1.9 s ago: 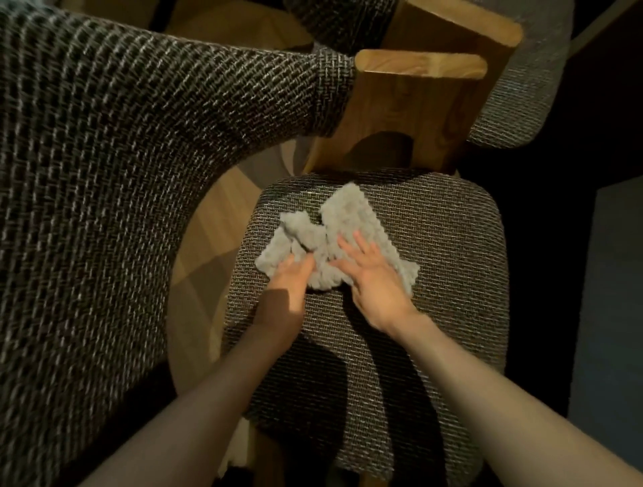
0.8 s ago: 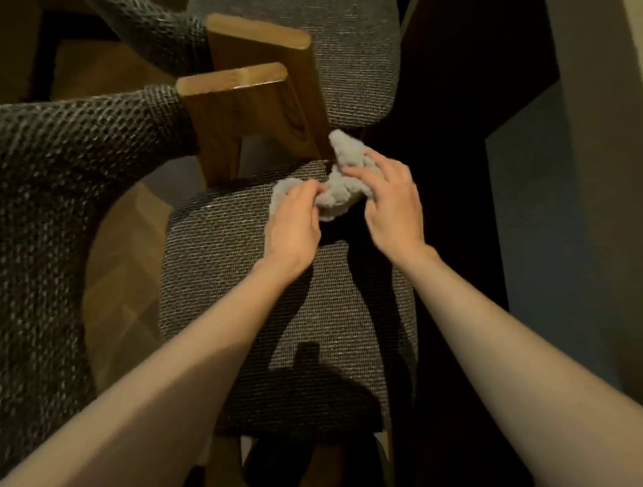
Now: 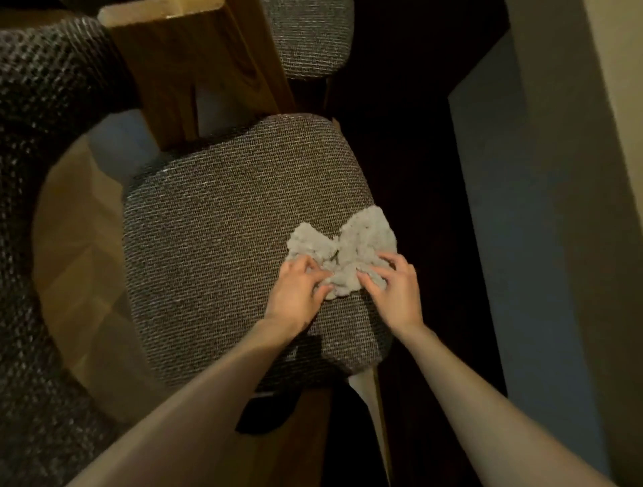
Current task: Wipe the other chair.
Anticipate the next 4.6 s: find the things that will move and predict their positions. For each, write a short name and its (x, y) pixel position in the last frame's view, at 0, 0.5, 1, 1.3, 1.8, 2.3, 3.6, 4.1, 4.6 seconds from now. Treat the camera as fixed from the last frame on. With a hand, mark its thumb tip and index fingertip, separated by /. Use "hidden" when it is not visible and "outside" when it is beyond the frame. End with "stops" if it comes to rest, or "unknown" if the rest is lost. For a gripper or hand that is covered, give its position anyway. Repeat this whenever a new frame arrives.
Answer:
light gray cleaning cloth: (347, 253) (344, 374) outside hidden hidden hidden outside outside outside
left hand: (331, 280)/(331, 268) (318, 382)/(311, 396) outside unknown
right hand: (358, 274)/(362, 268) (356, 380)/(355, 385) outside unknown

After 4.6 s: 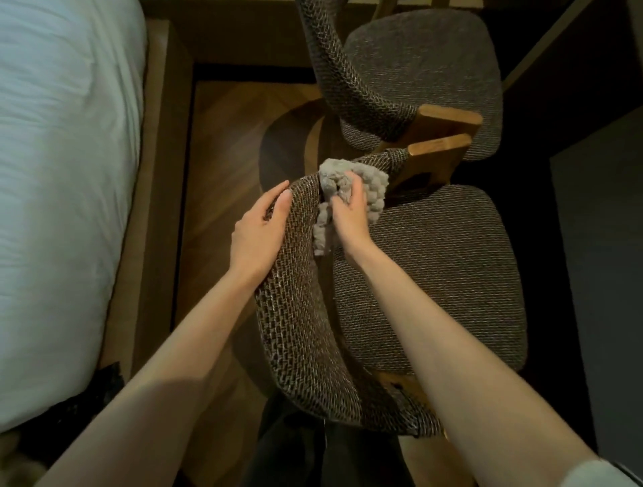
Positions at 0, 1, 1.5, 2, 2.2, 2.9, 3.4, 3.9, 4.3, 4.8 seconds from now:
light gray cleaning cloth: (347, 191) (325, 324) (329, 225) (341, 236) (334, 234) (338, 239) (371, 366) (399, 385) (409, 388) (432, 401)
left hand: (286, 190)/(287, 181) (274, 223)/(269, 210) (291, 239)/(285, 211) (301, 247)/(305, 220) (300, 246)/(304, 219) (299, 247)/(302, 223) (302, 269)/(303, 240) (310, 344)/(311, 316) (356, 404)/(342, 391) (418, 417)/(407, 390)
right hand: (331, 195)/(338, 172) (329, 360)/(313, 346) (312, 255)/(311, 237) (334, 244)/(336, 228) (319, 253)/(323, 238) (325, 262)/(329, 240) (359, 369)/(358, 368) (389, 403)/(396, 413) (410, 421)/(405, 406) (438, 416)/(432, 409)

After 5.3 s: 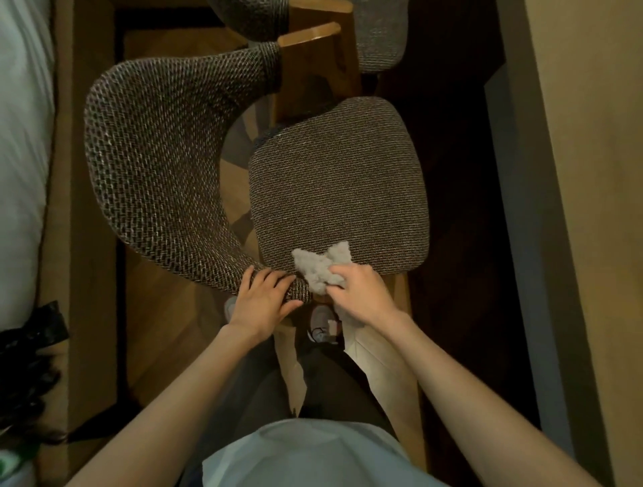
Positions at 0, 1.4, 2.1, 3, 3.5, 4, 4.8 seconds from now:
light gray cleaning cloth: (321, 267) outside outside outside (228, 28) (241, 102) (264, 138)
wooden chair with woven upholstery: (296, 189) (296, 189) (296, 189) (296, 189) (304, 208) (325, 286) (359, 350)
left hand: (300, 295)/(293, 270) outside outside (236, 10)/outside (251, 55)/(305, 38) (265, 127)/(321, 112) (285, 138)/(327, 125)
right hand: (330, 287)/(328, 289) outside (143, 9)/(177, 3) (220, 31)/(249, 48) (238, 62)/(268, 76) (252, 142)/(272, 167) (268, 172)/(289, 170)

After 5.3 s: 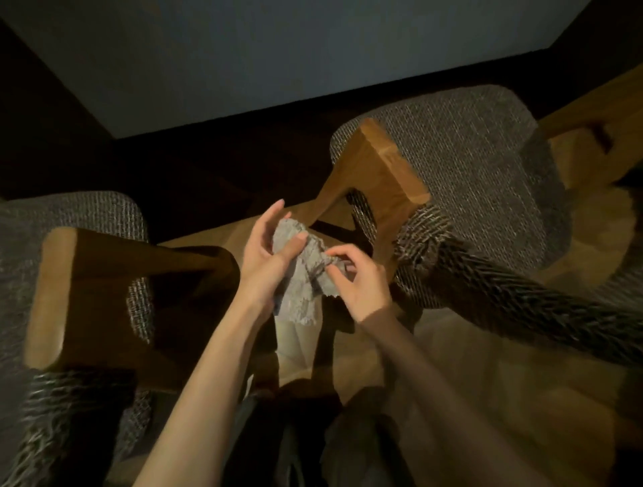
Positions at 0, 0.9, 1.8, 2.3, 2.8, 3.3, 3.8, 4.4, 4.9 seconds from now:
light gray cleaning cloth: (303, 271) (283, 236) (298, 271) (365, 196) (338, 170) (329, 192) (317, 192) (326, 212) (331, 201)
left hand: (307, 231)/(282, 196) (267, 228)/(266, 210) (278, 226)/(281, 225) (376, 153)/(372, 130) (373, 147)/(368, 114) (380, 160)/(386, 123) (352, 182)/(332, 140) (327, 202)/(323, 171) (324, 184)/(326, 170)
right hand: (328, 266)/(324, 255) (298, 218)/(298, 210) (324, 253)/(325, 241) (405, 196)/(430, 183) (404, 196)/(426, 185) (413, 203)/(434, 172) (348, 265)/(350, 234) (325, 223)/(331, 212) (339, 214)/(348, 216)

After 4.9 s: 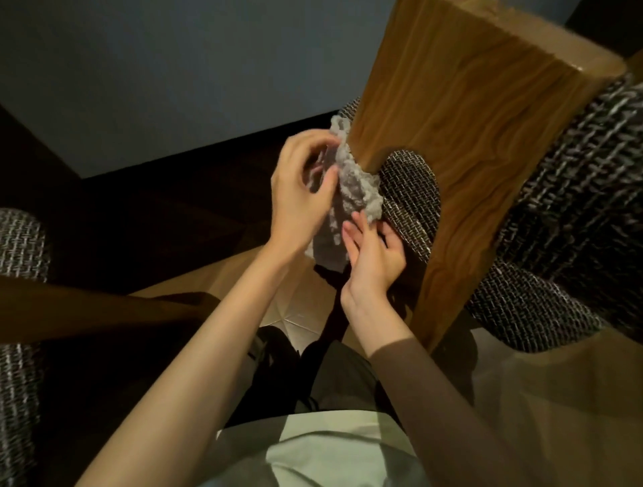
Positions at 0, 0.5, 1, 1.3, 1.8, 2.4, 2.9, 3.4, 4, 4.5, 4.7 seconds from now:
light gray cleaning cloth: (348, 196) (346, 202) (331, 230) (330, 220) (321, 233) (318, 233) (346, 207) (438, 320) (459, 303) (431, 328) (427, 350)
left hand: (335, 168)/(335, 144) (338, 184)/(333, 163) (324, 223)/(317, 212) (320, 219)/(314, 203) (315, 231)/(317, 218) (311, 241)/(310, 229) (333, 207)/(325, 184) (405, 290)/(397, 259) (437, 257)/(412, 215) (412, 304)/(411, 286) (409, 314)/(413, 300)
right hand: (361, 217)/(374, 218) (348, 223)/(352, 205) (331, 241)/(324, 238) (336, 228)/(335, 225) (323, 244)/(319, 244) (319, 250)/(318, 247) (347, 219)/(336, 225) (456, 353)/(482, 314) (490, 283)/(480, 315) (444, 337)/(461, 321) (438, 344)/(459, 322)

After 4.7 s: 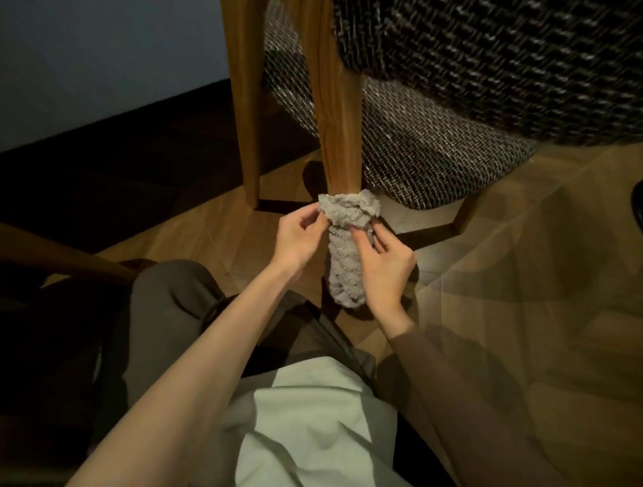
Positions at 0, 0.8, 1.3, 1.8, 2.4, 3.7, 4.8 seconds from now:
light gray cleaning cloth: (348, 239) (352, 306) (353, 278) (344, 211) (281, 128) hidden hidden
wooden chair with woven upholstery: (422, 110) (422, 110) (422, 110) (422, 110) (422, 110) (422, 110) (396, 133)
left hand: (328, 212)/(332, 201) (342, 289)/(345, 290) (339, 265)/(345, 256) (322, 184)/(317, 167) (216, 64)/(205, 46) unknown
right hand: (353, 227)/(367, 201) (358, 298)/(355, 289) (355, 270)/(352, 256) (357, 206)/(356, 201) (294, 138)/(296, 98) unknown

